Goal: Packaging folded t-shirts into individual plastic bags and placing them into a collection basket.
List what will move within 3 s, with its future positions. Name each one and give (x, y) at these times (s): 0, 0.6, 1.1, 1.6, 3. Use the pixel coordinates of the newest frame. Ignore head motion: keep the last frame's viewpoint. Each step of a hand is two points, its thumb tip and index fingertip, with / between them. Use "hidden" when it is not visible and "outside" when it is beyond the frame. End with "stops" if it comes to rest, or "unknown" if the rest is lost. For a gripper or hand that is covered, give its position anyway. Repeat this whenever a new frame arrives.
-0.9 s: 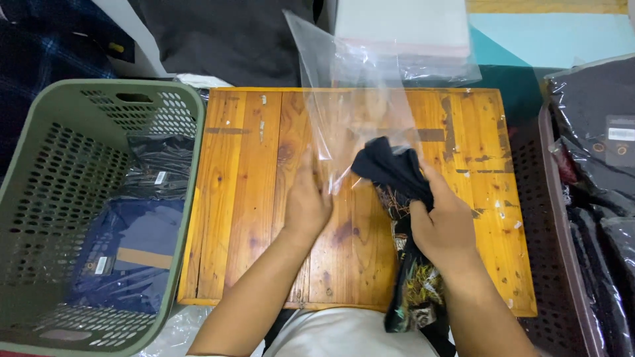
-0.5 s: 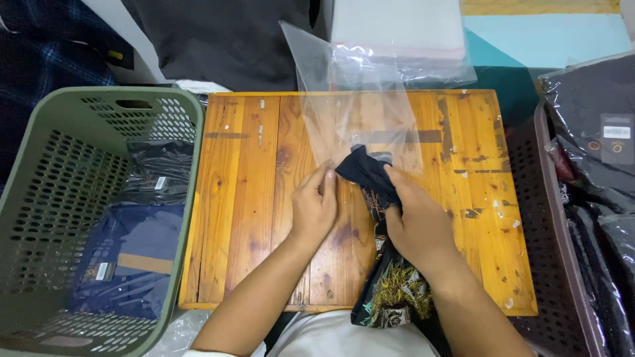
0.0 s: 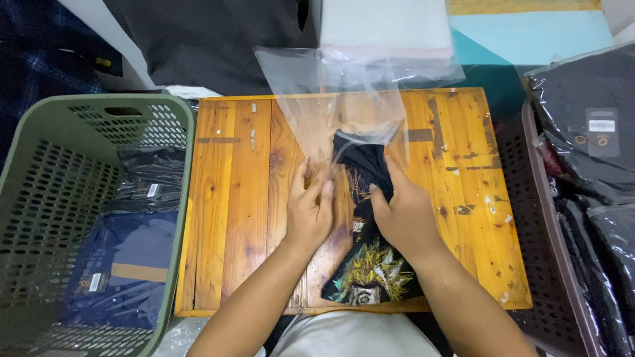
clear plastic bag: (339, 104) (326, 112) (315, 113) (307, 119) (308, 123)
black t-shirt with colorful print: (369, 218) (349, 209) (346, 211) (344, 212) (329, 191)
left hand: (327, 183)/(332, 162) (314, 180)/(311, 146) (326, 192)/(310, 152) (335, 168)/(349, 144) (348, 198)/(358, 176)
right hand: (376, 190)/(385, 157) (348, 176)/(357, 155) (351, 190)/(359, 160) (350, 190)/(346, 165) (340, 171)/(346, 138)

